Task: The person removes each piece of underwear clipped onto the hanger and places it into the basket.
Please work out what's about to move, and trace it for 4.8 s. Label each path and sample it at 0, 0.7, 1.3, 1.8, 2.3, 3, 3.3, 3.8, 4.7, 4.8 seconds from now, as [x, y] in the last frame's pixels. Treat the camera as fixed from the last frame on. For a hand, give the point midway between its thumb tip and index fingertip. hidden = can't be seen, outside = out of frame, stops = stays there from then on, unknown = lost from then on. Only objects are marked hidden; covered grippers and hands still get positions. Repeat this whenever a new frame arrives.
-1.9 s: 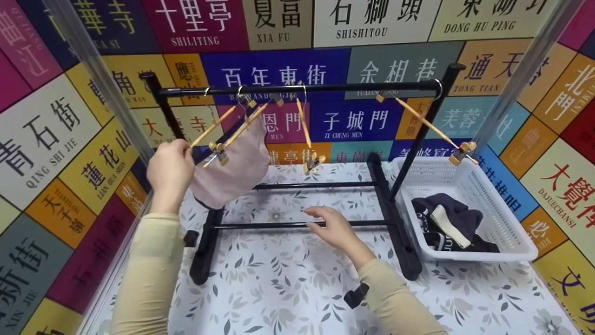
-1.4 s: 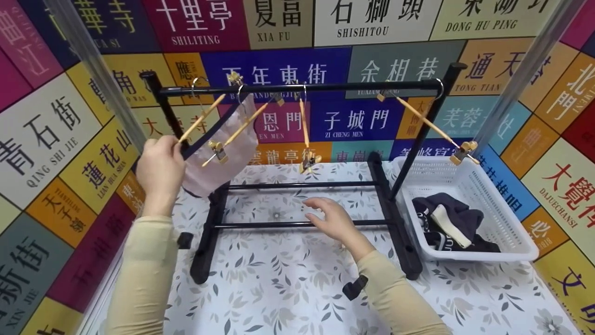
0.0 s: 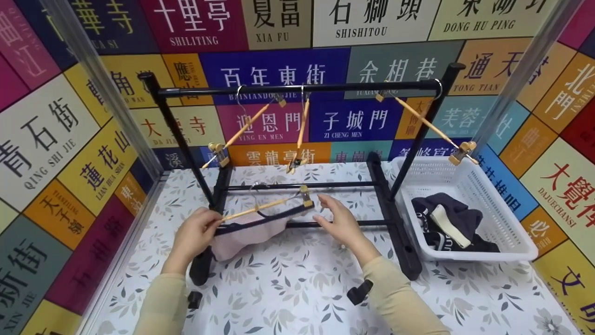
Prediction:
pink underwear with dark trim: [256, 230] [274, 234] [294, 234] [304, 232] [310, 233] [313, 233] [314, 232] [319, 235] [319, 243] [319, 243]
wooden clip hanger: [258, 208] [276, 220] [298, 220] [311, 215] [318, 216] [320, 221] [319, 220] stops
left hand: [228, 216] [245, 222] [264, 221] [276, 212] [281, 212] [285, 216] stops
right hand: [322, 201] [332, 204] [353, 204] [370, 204] [377, 206] [377, 212] [376, 209] [376, 208] [374, 203] [371, 203]

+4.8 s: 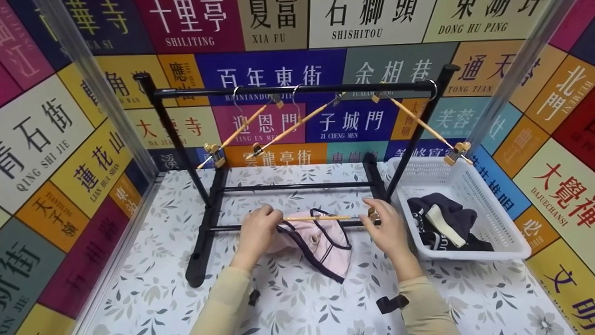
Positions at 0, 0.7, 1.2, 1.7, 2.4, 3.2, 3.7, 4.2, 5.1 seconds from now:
left hand: [283, 215] [284, 218] [293, 224] [289, 215] [285, 216] [285, 216] [284, 210] [285, 210] [290, 212]
right hand: [367, 203] [349, 213] [349, 216] stops

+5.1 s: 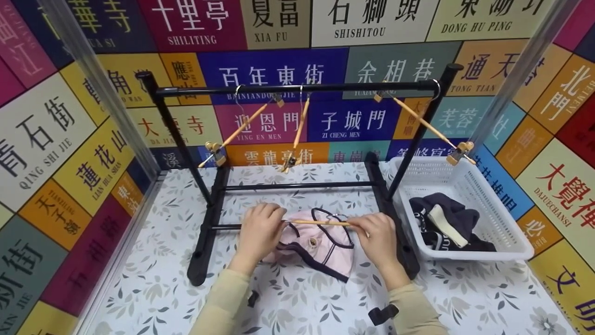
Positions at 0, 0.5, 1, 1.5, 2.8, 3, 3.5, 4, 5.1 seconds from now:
pink underwear with dark trim: [315, 245] [315, 245] [315, 245] [315, 245] [315, 245] [305, 242] [301, 243] [302, 245] [303, 259]
wooden clip hanger: [317, 222] [319, 224] [319, 225] [317, 225] [296, 219] [292, 220] [285, 222] [282, 224] [278, 226]
left hand: [292, 211] [300, 214] [301, 217] [296, 219] [275, 220] [272, 223] [268, 225] [266, 227] [260, 229]
right hand: [355, 218] [352, 220] [350, 220] [348, 219] [331, 235] [327, 238] [317, 240] [321, 244] [332, 244]

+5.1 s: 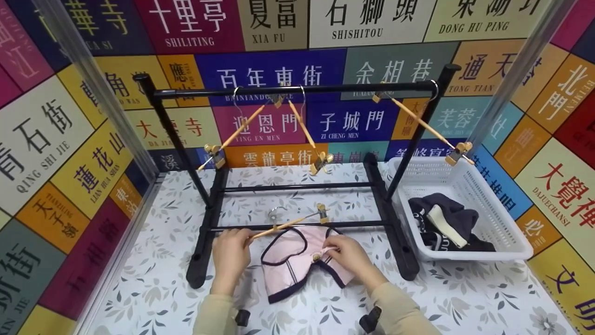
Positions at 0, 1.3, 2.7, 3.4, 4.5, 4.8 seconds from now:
pink underwear with dark trim: [302, 261] [415, 199] [454, 209] [454, 212] [456, 218] [456, 218]
wooden clip hanger: [277, 228] [255, 228] [233, 215] [217, 203] [197, 177] [191, 167]
left hand: [259, 231] [235, 232] [213, 223] [200, 213] [178, 187] [172, 177]
right hand: [332, 245] [451, 183] [447, 214] [440, 222] [416, 210] [403, 214]

